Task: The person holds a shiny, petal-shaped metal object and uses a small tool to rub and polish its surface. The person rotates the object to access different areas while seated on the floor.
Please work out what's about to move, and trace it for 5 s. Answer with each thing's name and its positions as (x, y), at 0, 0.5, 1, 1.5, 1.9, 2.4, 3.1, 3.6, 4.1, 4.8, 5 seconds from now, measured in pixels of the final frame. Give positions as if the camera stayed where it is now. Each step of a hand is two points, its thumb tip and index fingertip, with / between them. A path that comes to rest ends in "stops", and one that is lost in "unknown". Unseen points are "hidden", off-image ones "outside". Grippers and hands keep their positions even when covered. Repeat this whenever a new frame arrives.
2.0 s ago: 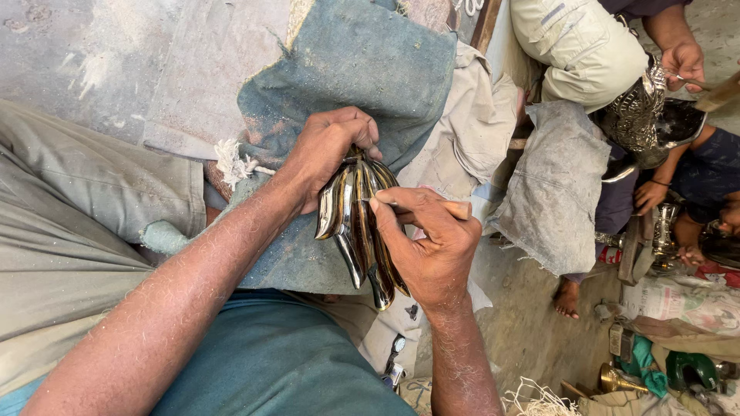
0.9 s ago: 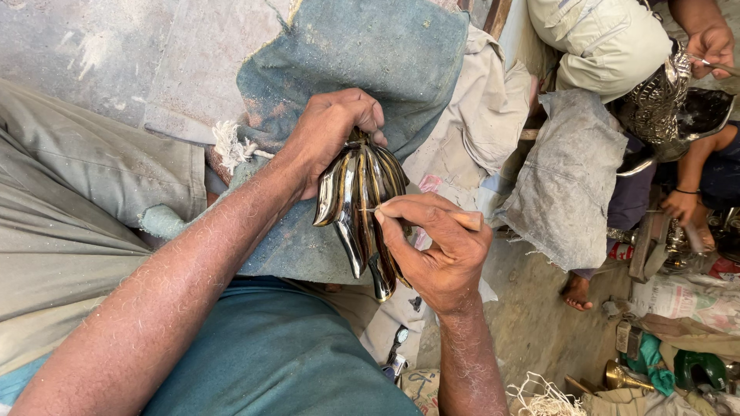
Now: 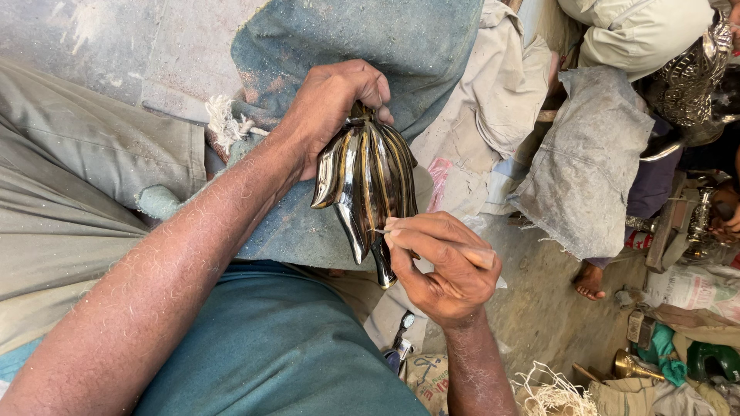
small wooden-handled scraping tool: (432, 244) (433, 267) (449, 199) (434, 174) (430, 178) (426, 191) (429, 221) (426, 214) (426, 224) (423, 245) (423, 248)
right hand: (392, 239)/(397, 233) (390, 257)/(394, 253) (402, 206)/(419, 189) (391, 167)/(401, 154) (391, 169)/(399, 156) (383, 190)/(391, 178) (384, 208)/(398, 204) (381, 205)/(392, 198) (381, 217)/(390, 212) (383, 235)/(388, 234) (382, 240)/(387, 239)

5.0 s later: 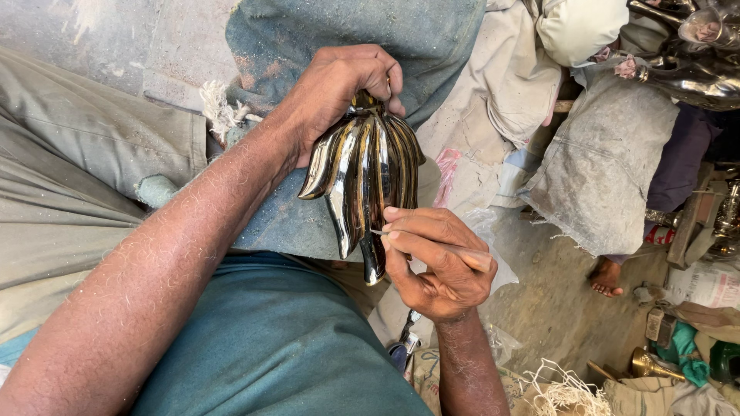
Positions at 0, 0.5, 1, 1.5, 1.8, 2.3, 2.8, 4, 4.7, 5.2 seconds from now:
shiny petal-shaped metal ornament: (363, 179) (361, 179) (358, 187) (370, 190) (372, 193) (363, 192) (356, 194) (350, 197) stops
small wooden-handled scraping tool: (431, 246) (425, 266) (414, 245) (458, 245) (474, 217) (497, 183) (461, 180) (449, 164) (445, 155) (447, 172)
left hand: (378, 95)/(392, 97) (376, 96)/(389, 97) (384, 121)/(412, 117) (417, 132)/(411, 130) (415, 127)/(405, 132) (408, 132)/(411, 126) (410, 126)/(410, 124) (403, 130)/(409, 129) stops
right hand: (390, 237)/(394, 236) (381, 254)/(388, 253) (404, 235)/(406, 232) (441, 235)/(451, 232) (444, 217)/(472, 201) (465, 181)/(499, 165) (426, 182)/(454, 161) (407, 163)/(426, 151) (405, 153)/(417, 143) (410, 170)/(424, 165)

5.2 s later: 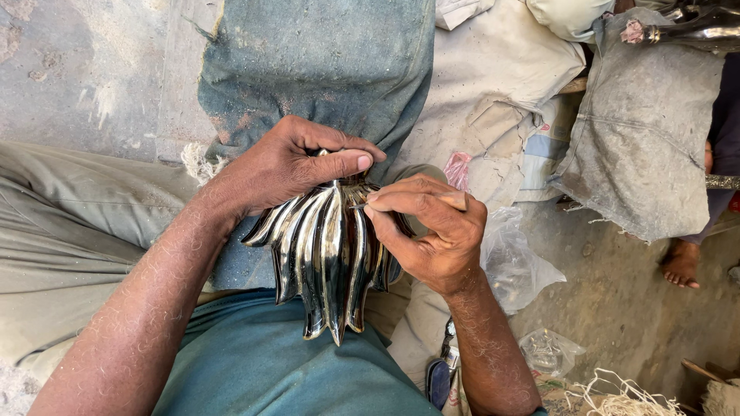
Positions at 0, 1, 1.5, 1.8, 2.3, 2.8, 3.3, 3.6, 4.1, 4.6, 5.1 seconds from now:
shiny petal-shaped metal ornament: (325, 239) (326, 238) (328, 235) (332, 234) (339, 229) (342, 226) stops
small wooden-handled scraping tool: (408, 202) (412, 237) (414, 242) (416, 249) (419, 261) (417, 276) (415, 288) (411, 292) (407, 298) (407, 302) (409, 307)
left hand: (364, 164)/(378, 158) (365, 163)/(377, 159) (368, 162)/(379, 155) (371, 159)/(378, 153) (372, 156)/(378, 152) (373, 152)/(378, 151) (373, 148)/(378, 145) stops
right hand: (372, 206)/(379, 202) (374, 232)/(385, 221) (377, 237)/(386, 231) (379, 242)/(388, 237) (381, 253)/(395, 247) (379, 265)/(392, 260) (377, 272)/(391, 269) (373, 279)/(386, 274) (369, 290)/(383, 283) (370, 297)/(383, 290) (369, 303)/(382, 299)

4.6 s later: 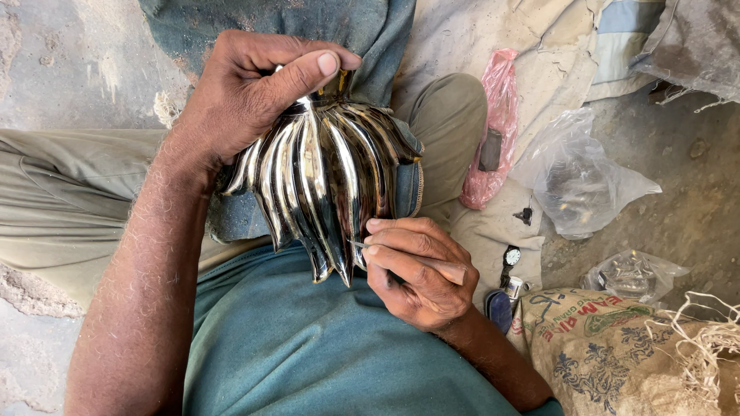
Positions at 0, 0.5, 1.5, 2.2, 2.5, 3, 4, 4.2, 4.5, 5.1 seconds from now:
shiny petal-shaped metal ornament: (320, 169) (321, 171) (317, 178) (296, 190) (297, 190) (295, 188) (300, 181) (303, 180) stops
small wooden-handled scraping tool: (407, 258) (410, 263) (413, 261) (368, 124) (360, 117) (363, 129) (382, 166) (387, 176) (391, 191) (393, 219)
left hand: (330, 64)/(345, 62) (335, 67)/(349, 65) (328, 75)/(341, 73) (319, 87)/(341, 76) (317, 83)/(341, 75) (315, 82)/(339, 73) (320, 75)/(339, 68) stops
right hand: (366, 254)/(372, 247) (365, 261)/(372, 256) (367, 265)/(377, 260) (323, 140)/(323, 125) (316, 132)/(315, 116) (323, 142)/(320, 128) (342, 170)/(342, 159) (345, 179)/(346, 169) (349, 190)/(351, 182) (350, 212)/(353, 205)

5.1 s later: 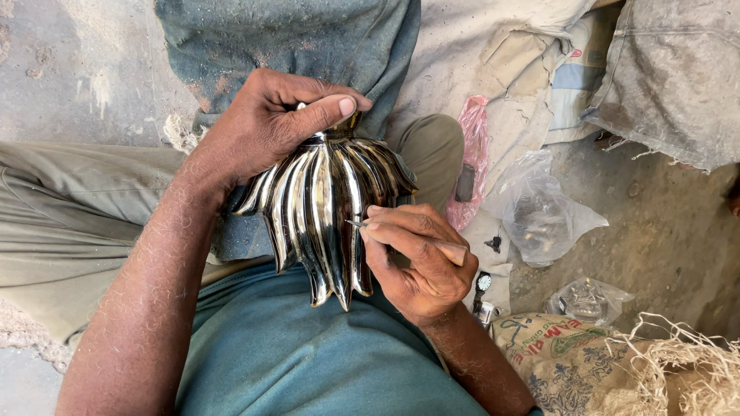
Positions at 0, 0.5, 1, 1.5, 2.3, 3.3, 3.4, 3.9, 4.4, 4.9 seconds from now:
small wooden-handled scraping tool: (407, 237) (405, 256) (405, 267) (405, 275) (403, 275) (399, 288) (400, 291) (411, 238) (388, 152) (380, 145)
left hand: (349, 109)/(360, 106) (348, 109)/(359, 104) (348, 108)/(361, 102) (350, 106)/(363, 100) (349, 107)/(360, 99) (347, 107)/(360, 101) (347, 109)/(361, 103) (343, 123)/(360, 102) (339, 121)/(353, 104) (336, 118)/(356, 104)
right hand: (366, 230)/(374, 224) (362, 246)/(373, 239) (364, 256)/(370, 251) (365, 269)/(370, 261) (367, 273)/(373, 262) (358, 286)/(364, 279) (359, 291)/(364, 283) (372, 236)/(382, 227) (339, 158)/(349, 140) (335, 150)/(339, 133)

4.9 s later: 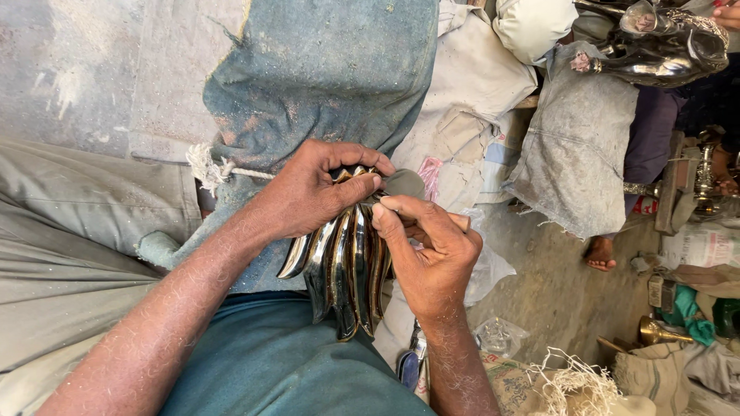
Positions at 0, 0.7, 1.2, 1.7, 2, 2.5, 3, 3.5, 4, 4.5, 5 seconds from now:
small wooden-handled scraping tool: (422, 213) (415, 234) (412, 236) (409, 257) (408, 267) (404, 283) (406, 296) (413, 238) (416, 228) (413, 239) (416, 243)
right hand: (380, 210)/(386, 197) (377, 232)/(387, 218) (374, 234)/(380, 223) (372, 255)/(379, 249) (372, 266)/(378, 261) (370, 280)/(375, 277) (372, 299)/(378, 293) (378, 232)/(391, 221) (376, 222)/(387, 210) (376, 235)/(384, 228) (379, 238)/(390, 227)

